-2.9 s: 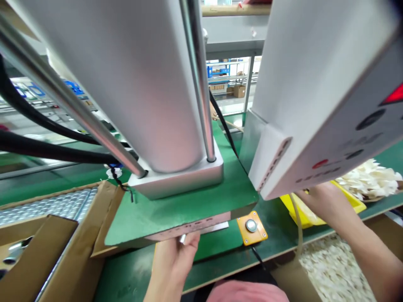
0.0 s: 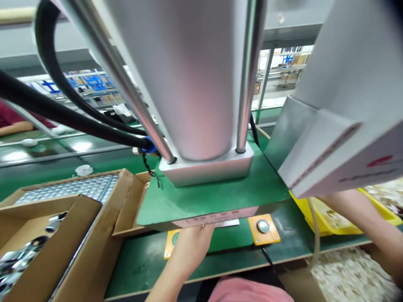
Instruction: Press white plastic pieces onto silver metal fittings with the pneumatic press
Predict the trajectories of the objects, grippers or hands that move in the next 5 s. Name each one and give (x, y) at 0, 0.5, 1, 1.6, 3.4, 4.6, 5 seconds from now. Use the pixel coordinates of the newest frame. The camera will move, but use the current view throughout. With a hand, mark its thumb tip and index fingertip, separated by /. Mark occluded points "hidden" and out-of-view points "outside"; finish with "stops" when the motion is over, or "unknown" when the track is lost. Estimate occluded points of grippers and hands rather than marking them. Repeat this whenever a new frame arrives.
left hand: (212, 217)/(215, 228) (212, 221)/(212, 221) (209, 211)/(214, 200) (216, 212)/(219, 211) (173, 263)/(181, 248) (226, 206)/(224, 186) (214, 223)/(217, 213)

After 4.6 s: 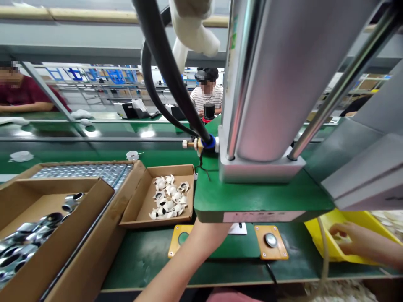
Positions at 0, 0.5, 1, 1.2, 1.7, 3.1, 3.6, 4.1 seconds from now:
white plastic piece: hidden hidden hidden (232, 236) (230, 227) (227, 220) (206, 218) (183, 216)
silver metal fitting: hidden hidden (215, 233) hidden hidden hidden hidden (182, 216)
left hand: (247, 210)/(243, 190) (228, 226)/(230, 217) (218, 236)/(223, 230) (232, 245)/(233, 225) (215, 233)/(212, 217) (183, 258)/(188, 249) (75, 215)/(87, 204) (93, 208)/(92, 202)

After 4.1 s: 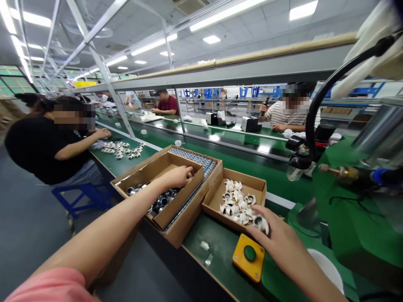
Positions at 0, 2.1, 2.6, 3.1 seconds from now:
handful of silver metal fittings: hidden (171, 170) (175, 162) (238, 252)
left hand: (194, 179)/(193, 175) (177, 157)/(179, 161) (181, 161)/(180, 161) (242, 230)/(249, 229)

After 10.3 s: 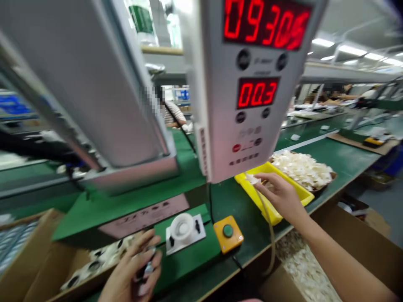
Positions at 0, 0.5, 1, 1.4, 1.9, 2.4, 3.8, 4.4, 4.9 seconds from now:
white plastic piece: (253, 180) (181, 232) (181, 234) (182, 234) (182, 234) (182, 234) (95, 270) outside outside
right hand: (255, 186)/(253, 180) (185, 235)/(182, 231) (188, 240)/(184, 234) (227, 244)/(224, 241) (213, 240)/(209, 228) (232, 247)/(227, 232) outside/(27, 299) outside unknown

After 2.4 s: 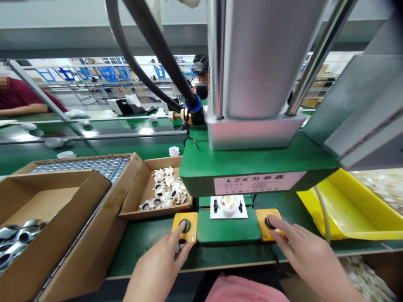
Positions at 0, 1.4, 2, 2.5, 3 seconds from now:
handful of silver metal fittings: (179, 247) (181, 260) (179, 263) (152, 281) (134, 240)
white plastic piece: (229, 202) (162, 201) (34, 206) (34, 206) (22, 212)
left hand: (183, 240)/(182, 225) (192, 263)/(194, 245) (190, 264)/(193, 247) (160, 272)/(167, 264) (138, 231)/(145, 230)
right hand: (277, 235)/(272, 219) (126, 226)/(132, 202) (78, 203)/(88, 200) outside (35, 204)/(26, 203)

